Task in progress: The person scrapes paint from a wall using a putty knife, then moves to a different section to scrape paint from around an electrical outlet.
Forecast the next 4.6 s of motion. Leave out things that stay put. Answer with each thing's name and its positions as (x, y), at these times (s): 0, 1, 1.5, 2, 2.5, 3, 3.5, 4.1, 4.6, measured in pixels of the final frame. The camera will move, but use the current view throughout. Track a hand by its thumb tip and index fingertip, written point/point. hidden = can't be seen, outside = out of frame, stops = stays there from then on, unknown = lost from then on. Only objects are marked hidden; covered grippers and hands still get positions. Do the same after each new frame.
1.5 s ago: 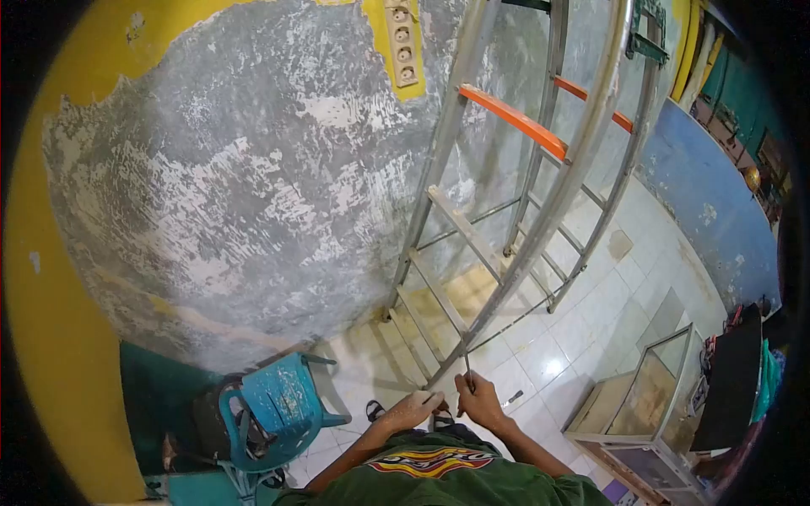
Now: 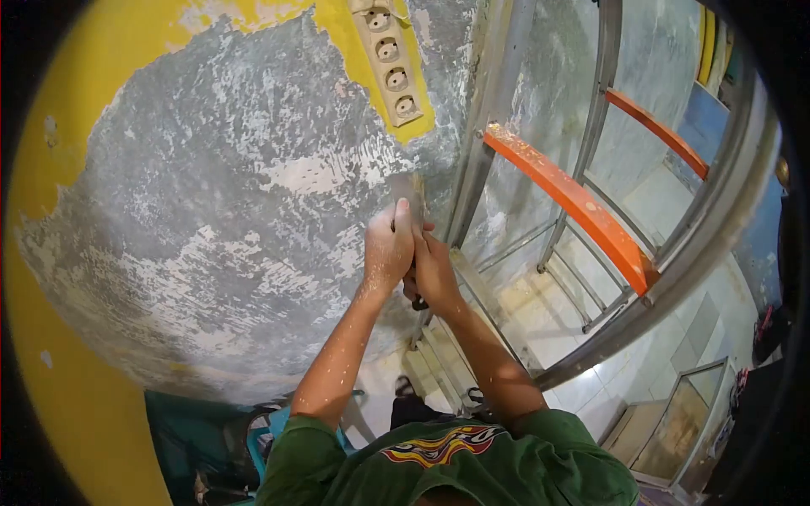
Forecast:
metal putty knife with black handle: (411, 234) (409, 190) (405, 190) (392, 188) (384, 196) (383, 194) (395, 188) (388, 178) (388, 173)
left hand: (404, 201)/(417, 221) (405, 168)/(407, 188) (405, 163)/(404, 184) (402, 159)/(391, 177) (396, 168)/(384, 186) (396, 164)/(383, 182) (406, 155)/(395, 176) (380, 151)/(385, 174) (379, 148)/(385, 173)
right hand: (416, 227)/(404, 249) (413, 187)/(397, 201) (411, 184)/(396, 200) (389, 186)/(376, 193) (376, 192)/(364, 199) (379, 190)/(363, 199) (398, 180)/(382, 189) (392, 174)/(379, 195) (391, 168)/(380, 191)

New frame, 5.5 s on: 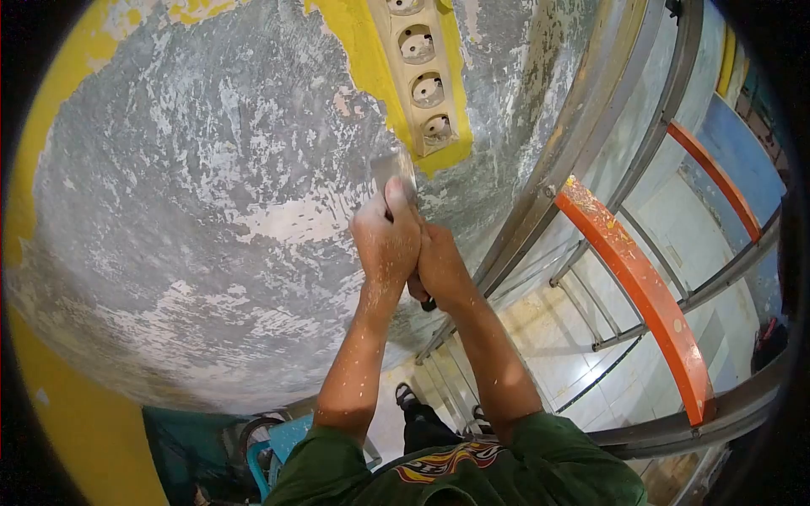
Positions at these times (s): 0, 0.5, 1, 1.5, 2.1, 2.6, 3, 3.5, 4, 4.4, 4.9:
metal putty knife with black handle: (406, 224) (406, 226) (405, 220) (396, 214) (393, 218) (399, 310) (339, 381) (288, 414) (310, 419) (305, 379) (264, 173)
left hand: (394, 185)/(402, 218) (392, 179)/(401, 212) (394, 180)/(399, 217) (377, 173)/(385, 212) (377, 176)/(387, 211) (393, 335)/(403, 340) (340, 376)/(370, 365) (296, 407)/(296, 415) (321, 415)/(315, 425) (307, 359)/(320, 380) (245, 130)/(301, 169)
right hand: (415, 211)/(394, 245) (413, 211)/(392, 244) (412, 210)/(394, 240) (403, 203)/(388, 228) (401, 208)/(387, 239) (408, 306)/(411, 338) (358, 398)/(368, 394) (626, 277)/(664, 275) (619, 268)/(656, 288) (628, 269)/(655, 299) (624, 273)/(662, 270)

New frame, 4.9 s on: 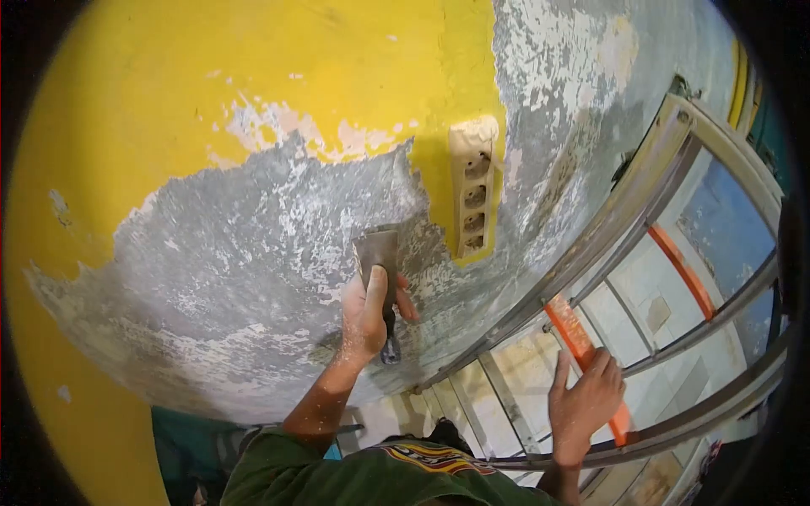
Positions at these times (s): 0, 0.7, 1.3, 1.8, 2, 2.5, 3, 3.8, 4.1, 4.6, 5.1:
metal putty knife with black handle: (383, 291) (416, 261) (417, 237) (415, 241) (417, 236) (419, 236) (422, 229) (414, 221) (413, 225) (416, 220) (420, 228)
left hand: (376, 265)/(402, 287) (402, 213)/(421, 237) (406, 192)/(416, 227) (402, 195)/(416, 228) (405, 184)/(417, 222) (408, 178)/(421, 215) (411, 177)/(424, 217) (402, 173)/(419, 210) (399, 170)/(417, 201) (400, 174)/(426, 208) (398, 204)/(420, 220)
right hand: (572, 355)/(598, 354) (428, 279)/(410, 299) (421, 260)/(408, 253) (424, 260)/(413, 266) (426, 255)/(416, 264) (425, 256)/(413, 265) (431, 245)/(427, 277) (422, 247)/(410, 268) (418, 248)/(406, 268) (431, 248)/(420, 255) (430, 244)/(425, 257)

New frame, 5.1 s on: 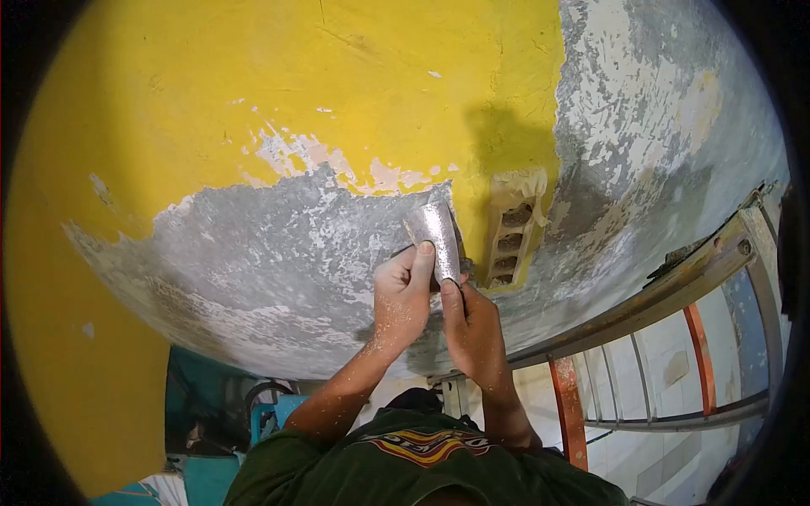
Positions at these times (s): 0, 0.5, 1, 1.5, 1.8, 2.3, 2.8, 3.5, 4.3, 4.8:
metal putty knife with black handle: (444, 268) (436, 253) (438, 268) (428, 262) (428, 264) (418, 257) (423, 270) (410, 261) (413, 274) (405, 267)
left hand: (426, 243)/(446, 259) (415, 225)/(423, 261) (421, 237)/(435, 270) (409, 231)/(420, 268) (412, 231)/(426, 267) (403, 225)/(427, 259) (404, 238)/(422, 273) (390, 230)/(410, 265) (391, 242)/(408, 273) (380, 236)/(400, 270)
right hand: (450, 287)/(444, 293) (440, 274)/(432, 281) (444, 285)/(436, 293) (435, 284)/(425, 290) (438, 287)/(427, 295) (427, 279)/(419, 288) (428, 285)/(420, 293) (416, 281)/(409, 287) (417, 285)/(409, 291) (411, 286)/(406, 298)

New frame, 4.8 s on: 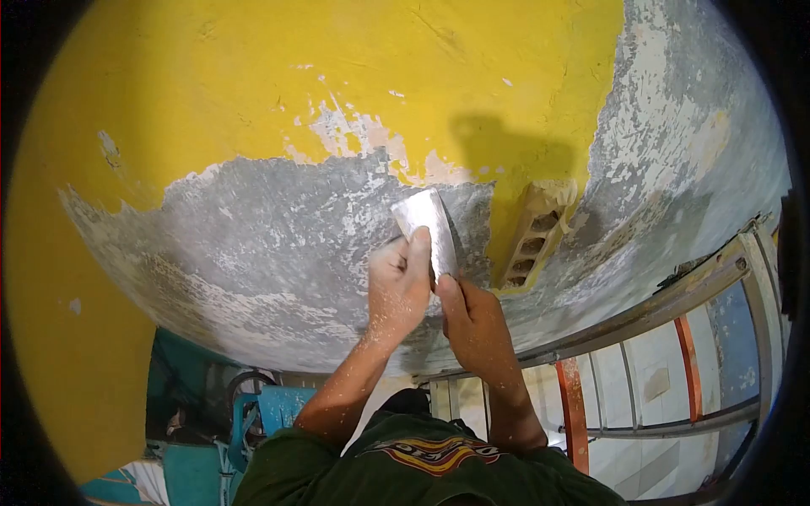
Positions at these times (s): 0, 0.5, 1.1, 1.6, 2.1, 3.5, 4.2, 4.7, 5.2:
metal putty knife with black handle: (439, 261) (430, 252) (429, 250) (424, 253) (426, 261) (416, 259) (413, 251) (422, 269) (424, 258)
left hand: (420, 228)/(432, 263) (414, 216)/(429, 258) (414, 215)/(426, 255) (409, 225)/(422, 264) (410, 228)/(423, 263) (398, 224)/(404, 268) (391, 213)/(405, 252) (405, 229)/(415, 264) (413, 212)/(415, 257)
right hand: (447, 279)/(435, 292) (440, 276)/(430, 287) (438, 273)/(426, 281) (431, 270)/(427, 303) (433, 274)/(424, 290) (421, 277)/(412, 304) (416, 274)/(410, 299) (424, 284)/(417, 308) (431, 280)/(416, 308)

